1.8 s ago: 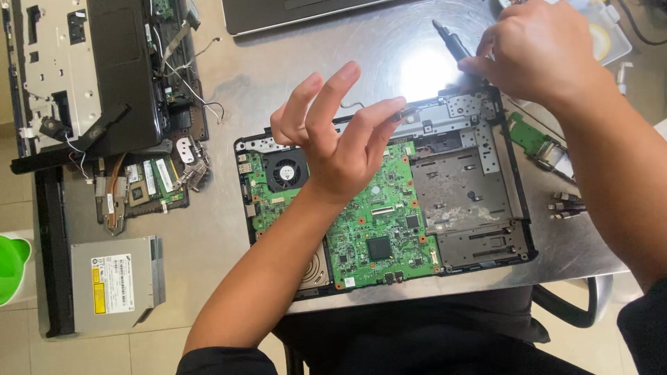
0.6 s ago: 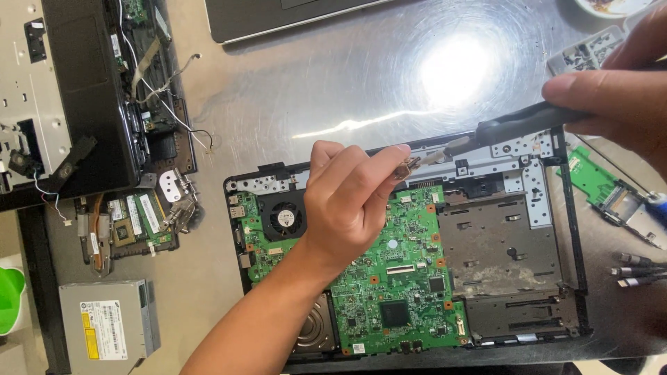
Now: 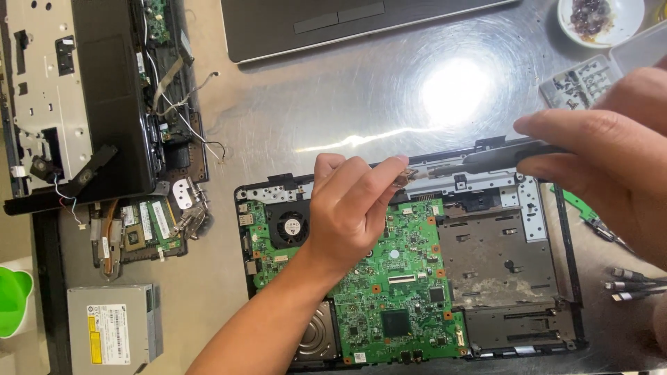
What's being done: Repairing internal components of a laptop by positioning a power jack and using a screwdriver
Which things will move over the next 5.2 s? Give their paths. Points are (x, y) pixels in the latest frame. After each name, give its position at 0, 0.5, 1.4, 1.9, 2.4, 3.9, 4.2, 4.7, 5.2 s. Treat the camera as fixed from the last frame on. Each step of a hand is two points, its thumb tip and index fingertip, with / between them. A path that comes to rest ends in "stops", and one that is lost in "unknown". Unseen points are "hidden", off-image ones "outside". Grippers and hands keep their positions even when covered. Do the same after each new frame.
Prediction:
metal power jack with cable: (404, 178) (387, 175) (395, 176) (385, 154) (384, 93) (361, 145) (359, 141) (360, 138) (358, 132)
black-handled blade tool: (500, 158) (491, 147) (477, 167) (480, 149) (492, 112) (431, 154) (433, 154) (441, 164) (431, 158)
left hand: (394, 176)/(403, 163) (393, 177)/(392, 165) (395, 179)/(396, 168) (382, 167)/(382, 141) (364, 203)/(298, 204) (353, 155)/(358, 138) (353, 153)/(356, 135) (353, 151)/(357, 133) (350, 147)/(358, 136)
right hand: (529, 169)/(522, 116) (514, 165)/(524, 113) (493, 178)/(512, 151) (482, 161)/(501, 135) (494, 129)/(532, 104) (450, 163)/(452, 134) (447, 173)/(446, 151) (433, 194)/(438, 146) (444, 179)/(441, 137)

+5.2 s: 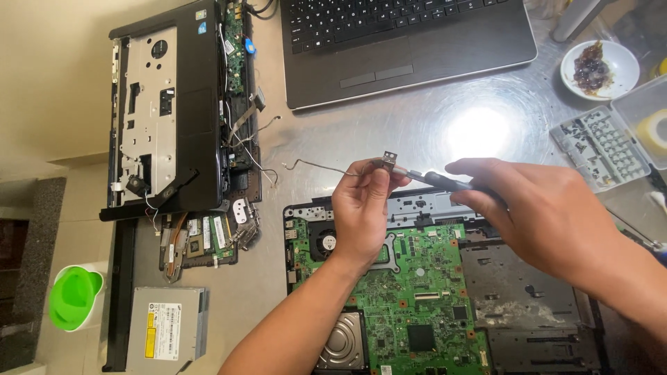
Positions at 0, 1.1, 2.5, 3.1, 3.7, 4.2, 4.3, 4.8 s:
metal power jack with cable: (389, 162) (382, 162) (411, 177) stops
left hand: (382, 173)/(389, 166) (375, 168)/(394, 168) (403, 192)/(409, 168) (404, 193)/(408, 171) (405, 192)/(410, 173) (407, 194)/(410, 172) (405, 195)/(409, 175) (406, 192)/(410, 169)
right hand: (462, 202)/(458, 167) (458, 214)/(470, 186) (468, 207)/(467, 185) (470, 198)/(460, 176) (475, 196)/(465, 175) (474, 196)/(468, 175) (470, 201)/(464, 180) (473, 195)/(468, 173)

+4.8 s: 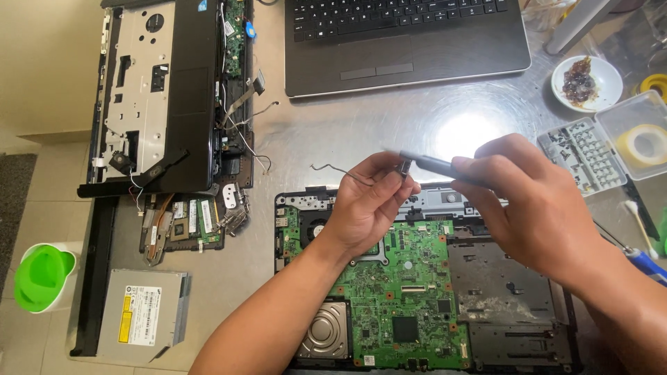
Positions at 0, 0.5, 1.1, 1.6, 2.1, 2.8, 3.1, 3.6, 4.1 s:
metal power jack with cable: (403, 168) (405, 170) (402, 172) (401, 171) (403, 173) (412, 180) (413, 177) (398, 172) (399, 196)
black-handled blade tool: (441, 168) (448, 170) (461, 162) (458, 170) (456, 167) (459, 172) (459, 172) (470, 167) (466, 188)
left hand: (398, 181)/(404, 159) (403, 182)/(400, 163) (410, 186)/(401, 157) (410, 187)/(403, 161) (410, 188)/(404, 159) (416, 198)/(408, 178) (417, 195)/(408, 172) (408, 187)/(401, 155) (409, 205)/(396, 190)
right hand: (462, 187)/(459, 166) (475, 178)/(456, 174) (471, 177)/(475, 157) (469, 180)/(466, 165) (472, 175)/(471, 162) (475, 175)/(472, 163) (476, 177)/(473, 166) (495, 175)/(485, 159) (494, 201)/(484, 172)

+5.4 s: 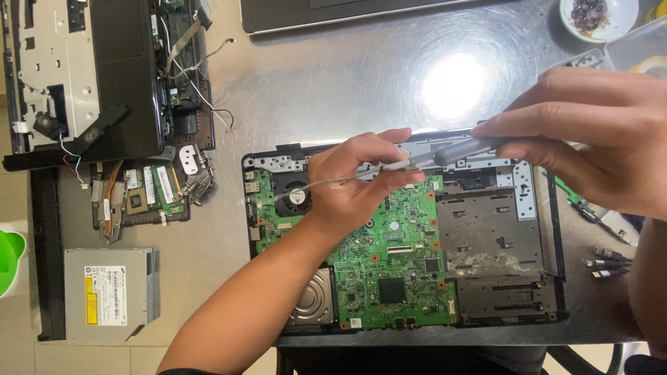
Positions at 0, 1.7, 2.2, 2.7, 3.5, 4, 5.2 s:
metal power jack with cable: (379, 170) (384, 166) (398, 165) (398, 164) (403, 163) (419, 182) (406, 167)
black-handled blade tool: (464, 150) (516, 130) hidden hidden (488, 171) (496, 176) (502, 149)
left hand: (416, 177)/(402, 156) (384, 174)/(388, 162) (400, 179)/(391, 160) (403, 178)/(389, 160) (402, 173)/(396, 155) (410, 181)/(410, 169) (402, 174)/(402, 161)
right hand: (507, 151)/(476, 129) (562, 133)/(550, 100) unknown

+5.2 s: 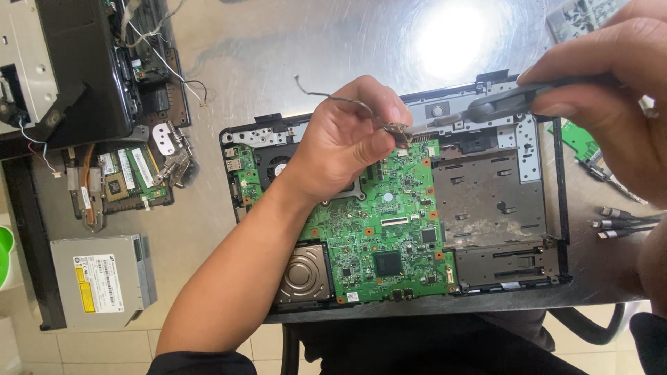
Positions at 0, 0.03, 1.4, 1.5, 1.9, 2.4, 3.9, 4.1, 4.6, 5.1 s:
metal power jack with cable: (396, 131) (396, 131) (396, 124) (416, 130) (447, 133) (555, 94) (539, 101) (548, 96) (564, 93) (557, 94)
black-handled blade tool: (505, 104) (503, 104) (462, 45) (464, 53) stops
blue-handled screwdriver: hidden hidden hidden hidden hidden hidden (597, 102) outside outside outside
left hand: (391, 140)/(391, 124) (392, 139)/(392, 124) (387, 119)/(405, 123) (404, 128)/(414, 126) (440, 154)/(438, 154) (494, 173)/(528, 103) (542, 111)/(561, 91) (562, 91)/(568, 90) (592, 105)/(580, 83) (582, 72)/(563, 81)
right hand: (545, 103)/(532, 71) (540, 108)/(530, 72) (490, 51)/(481, 31) (490, 46)/(482, 27) (480, 167)/(475, 125) (575, 104)/(582, 98) (597, 121)/(628, 126) (636, 97)/(652, 102) (643, 83)/(644, 62) outside/(644, 75)

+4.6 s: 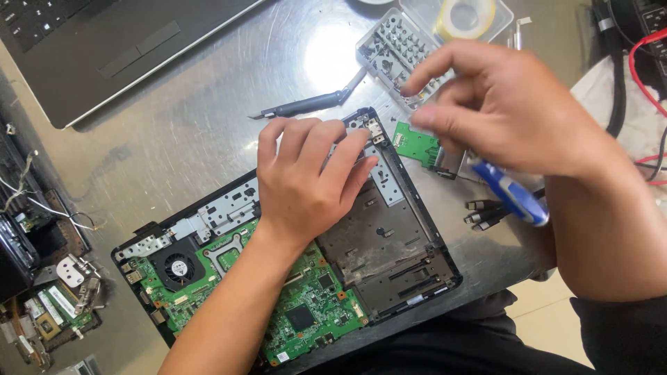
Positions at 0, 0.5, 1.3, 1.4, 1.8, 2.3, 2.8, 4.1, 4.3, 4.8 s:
blue-handled screwdriver: (495, 179) (503, 53) (444, 43) (485, 39) (495, 63) (490, 71) (492, 115) (434, 88) (430, 88) (412, 91)
left hand: (376, 152)/(363, 134) (342, 138)/(338, 144) (330, 135)/(330, 135) (339, 140)/(336, 134) (358, 155)/(353, 141) (357, 154)/(352, 144) (360, 156)/(343, 154) (364, 156)/(358, 139) (364, 154)/(354, 144) (370, 159)/(340, 103)
right hand: (413, 118)/(411, 97) (397, 142)/(375, 136) (399, 93)/(398, 97) (406, 90)/(401, 98) (409, 110)/(401, 111) (407, 116)/(396, 115) (399, 139)/(388, 142) (379, 125)/(384, 128) (377, 127)/(383, 128) (363, 131)/(404, 136)

